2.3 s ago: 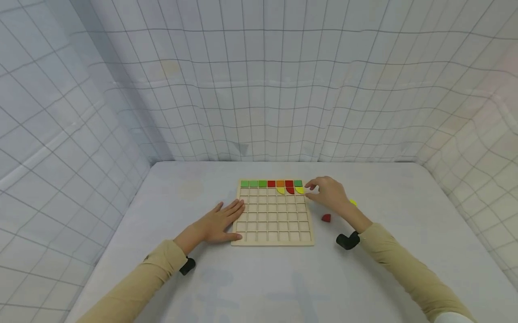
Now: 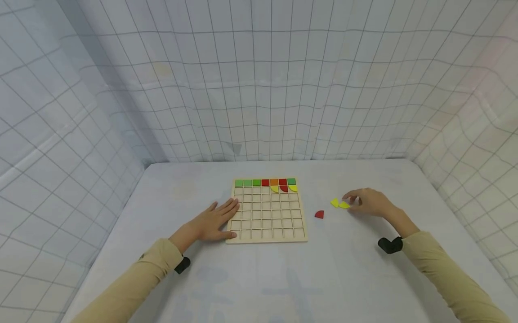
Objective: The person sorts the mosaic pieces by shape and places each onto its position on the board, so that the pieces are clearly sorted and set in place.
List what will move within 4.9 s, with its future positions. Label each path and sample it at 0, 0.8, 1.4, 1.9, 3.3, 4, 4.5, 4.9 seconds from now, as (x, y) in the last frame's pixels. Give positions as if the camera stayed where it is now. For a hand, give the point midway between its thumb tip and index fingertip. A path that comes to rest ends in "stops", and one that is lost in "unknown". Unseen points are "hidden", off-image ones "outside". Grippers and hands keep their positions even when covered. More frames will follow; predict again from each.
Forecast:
yellow quarter-circle mosaic piece: (345, 205) (344, 208) (344, 204) (338, 193) (290, 189) (273, 187) (266, 188) (265, 189)
right hand: (339, 206) (340, 209) (339, 206) (333, 196) (285, 191) (268, 189) (262, 190) (259, 189)

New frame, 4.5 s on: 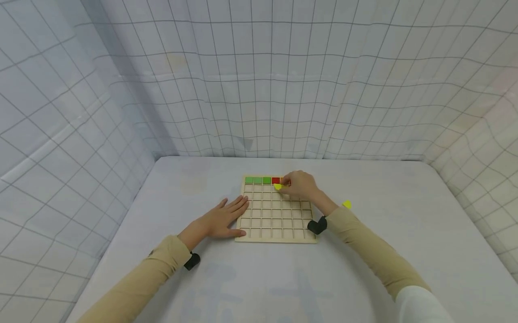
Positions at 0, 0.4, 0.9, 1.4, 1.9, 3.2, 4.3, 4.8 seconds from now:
right hand: (272, 188) (270, 187) (270, 187) (269, 186) (269, 187) (296, 184) (332, 193) (339, 200)

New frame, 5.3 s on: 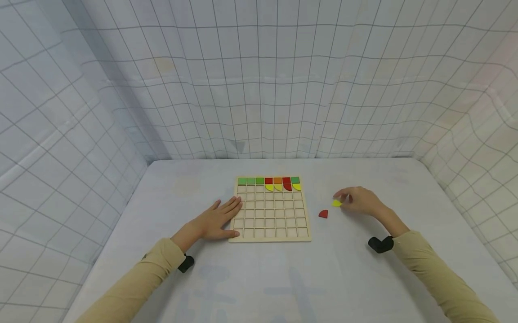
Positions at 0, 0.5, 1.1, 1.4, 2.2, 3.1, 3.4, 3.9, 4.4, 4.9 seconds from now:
yellow quarter-circle mosaic piece: (337, 204) (335, 205) (336, 205) (334, 203) (310, 188) (279, 185) (273, 185) (265, 185) (261, 186) (260, 187)
right hand: (331, 202) (330, 206) (331, 207) (329, 205) (305, 190) (274, 186) (268, 187) (259, 187) (255, 188) (254, 188)

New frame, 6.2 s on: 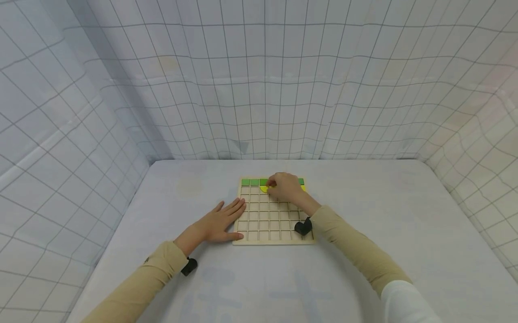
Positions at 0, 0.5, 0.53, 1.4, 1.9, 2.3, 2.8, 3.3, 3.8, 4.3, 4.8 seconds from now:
right hand: (259, 188) (271, 186) (272, 185) (299, 188) (313, 198) (319, 208) (321, 214) (316, 219) (321, 219) (322, 223) (325, 225)

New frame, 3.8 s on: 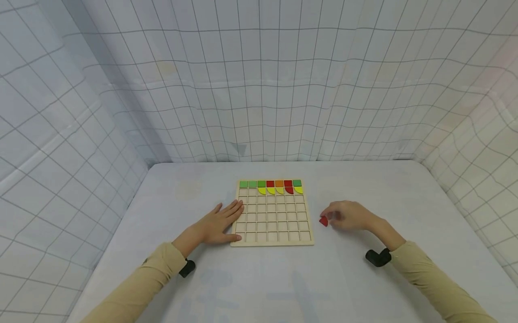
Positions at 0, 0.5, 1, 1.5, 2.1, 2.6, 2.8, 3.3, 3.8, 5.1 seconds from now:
red quarter-circle mosaic piece: (324, 221) (326, 224) (328, 226) (328, 226) (321, 213) (305, 200) (295, 197) (277, 192) (264, 189) (253, 191)
right hand: (318, 220) (319, 223) (322, 225) (321, 228) (313, 216) (297, 202) (288, 199) (271, 194) (257, 191) (245, 191)

